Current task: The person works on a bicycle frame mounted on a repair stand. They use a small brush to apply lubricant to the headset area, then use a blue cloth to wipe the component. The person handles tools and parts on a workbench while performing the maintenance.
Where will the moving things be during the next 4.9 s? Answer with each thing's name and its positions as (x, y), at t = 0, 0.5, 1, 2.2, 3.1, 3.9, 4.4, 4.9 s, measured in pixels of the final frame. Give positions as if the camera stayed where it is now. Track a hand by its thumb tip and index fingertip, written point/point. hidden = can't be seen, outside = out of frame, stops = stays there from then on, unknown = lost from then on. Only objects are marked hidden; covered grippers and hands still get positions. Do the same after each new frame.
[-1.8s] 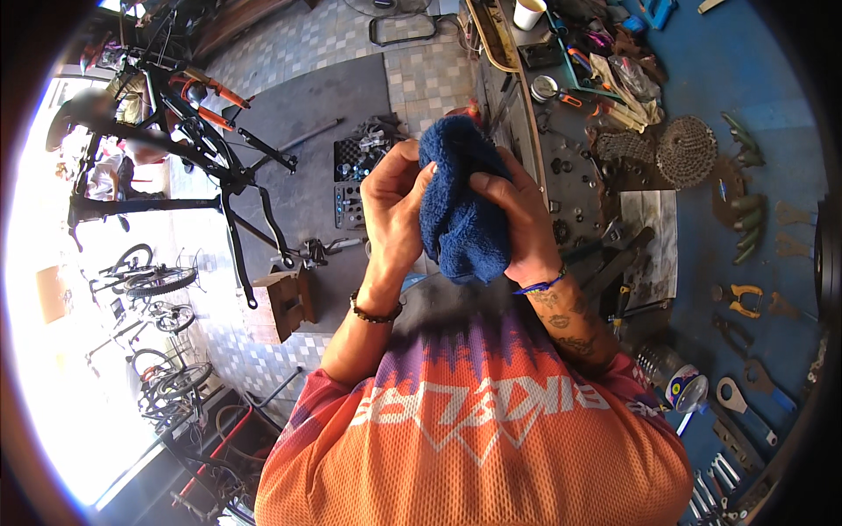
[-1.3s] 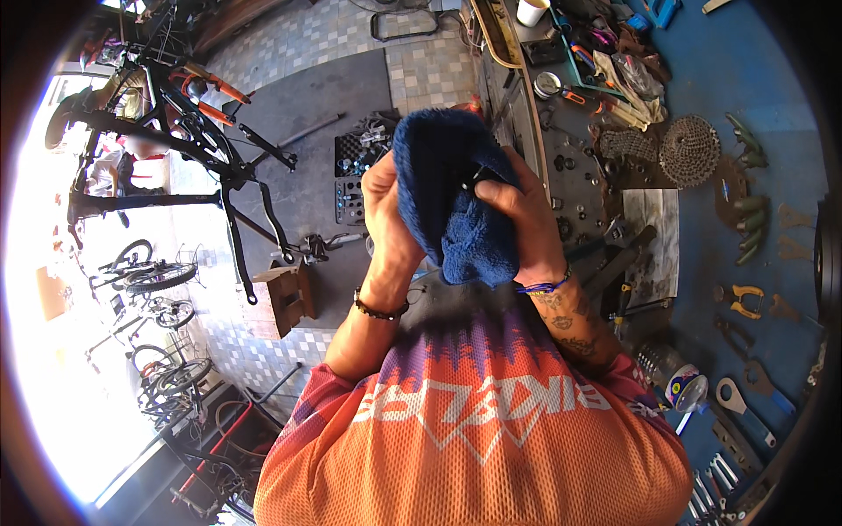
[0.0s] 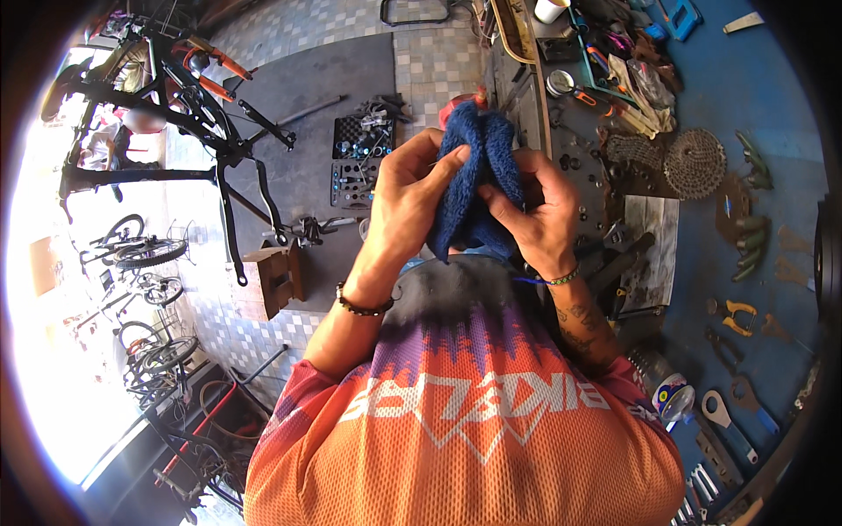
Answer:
blue cloth: (474, 181) (475, 183) (487, 173) (501, 148) (478, 168) (493, 163) (519, 168) (503, 158)
small black metal bicycle part: hidden hidden (512, 172) hidden (499, 138) hidden hidden (493, 178)
left hand: (462, 147)/(465, 158) (474, 156)/(468, 158) (458, 150)/(465, 161) (492, 169)/(471, 154) (422, 125)/(457, 126) (494, 172)/(494, 165) (501, 197)/(486, 188) (449, 157)/(452, 165)
right hand: (481, 188)/(495, 162) (492, 194)/(501, 167) (515, 175)/(524, 146) (517, 121)/(516, 113) (523, 145)/(544, 132) (523, 159)/(535, 148) (526, 141)/(541, 129) (605, 139)/(598, 120)

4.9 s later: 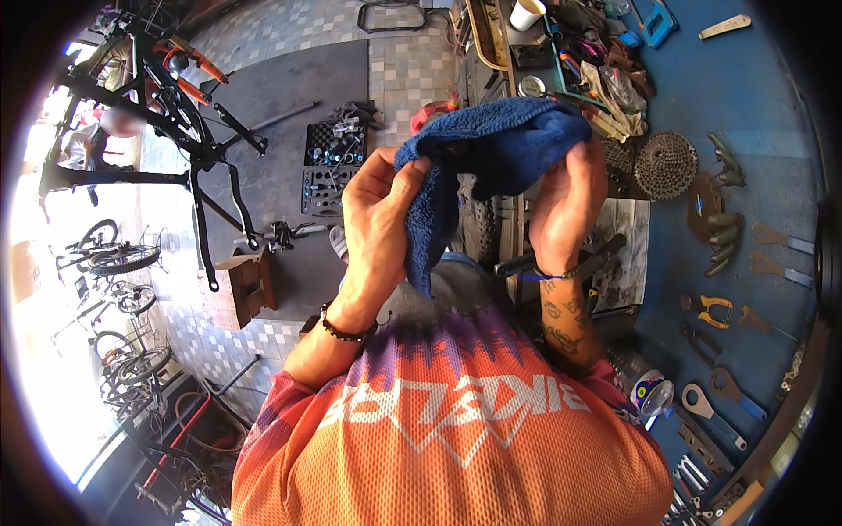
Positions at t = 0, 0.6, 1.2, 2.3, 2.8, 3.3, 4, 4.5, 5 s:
blue cloth: (474, 158) (448, 163) (455, 179) (448, 167) (453, 194) (462, 206) (473, 199) (466, 212) (479, 208)
small black metal bicycle part: (463, 178) hidden hidden hidden hidden hidden hidden (487, 158) hidden
left hand: (420, 157)/(423, 165) (433, 180)/(421, 167) (429, 172)/(416, 170) (440, 147)/(437, 172) (459, 176)/(456, 148) (452, 168)/(451, 146) (469, 175)/(445, 164) (434, 186)/(437, 167) (442, 204)/(461, 184)
right hand: (575, 139)/(568, 121) (476, 171)/(475, 154) (490, 167)/(473, 148) (454, 194)/(475, 172) (470, 184)/(472, 164) (506, 167)/(478, 160) (498, 172)/(484, 160) (523, 152)/(504, 155) (503, 150)/(490, 153)

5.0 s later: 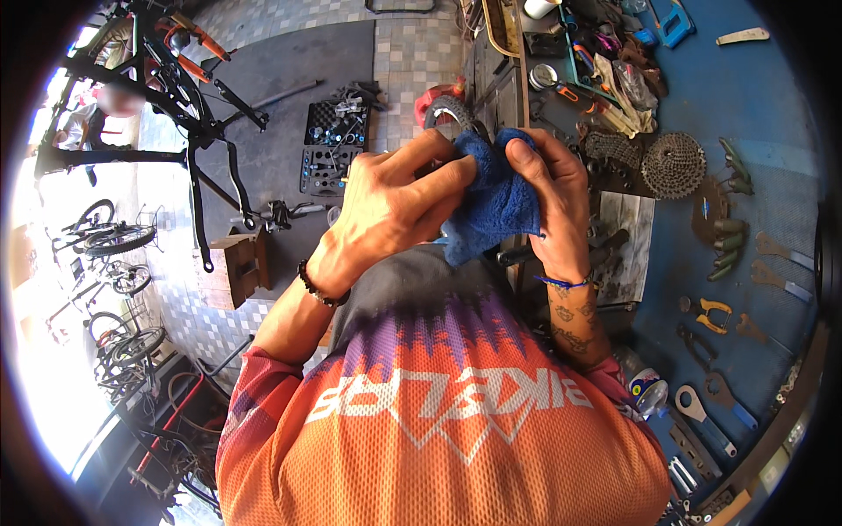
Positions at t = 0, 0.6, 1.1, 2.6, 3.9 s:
blue cloth: (489, 195) (473, 193) (451, 190) (422, 215) (454, 166)
left hand: (450, 188)/(473, 168) (455, 184)/(464, 179) (431, 158)/(441, 128) (421, 181)/(428, 194) (463, 160)/(472, 156)
right hand: (519, 136)/(504, 138) (490, 158)/(497, 145) (520, 158)/(497, 146) (458, 220)/(468, 199) (489, 183)/(500, 159)

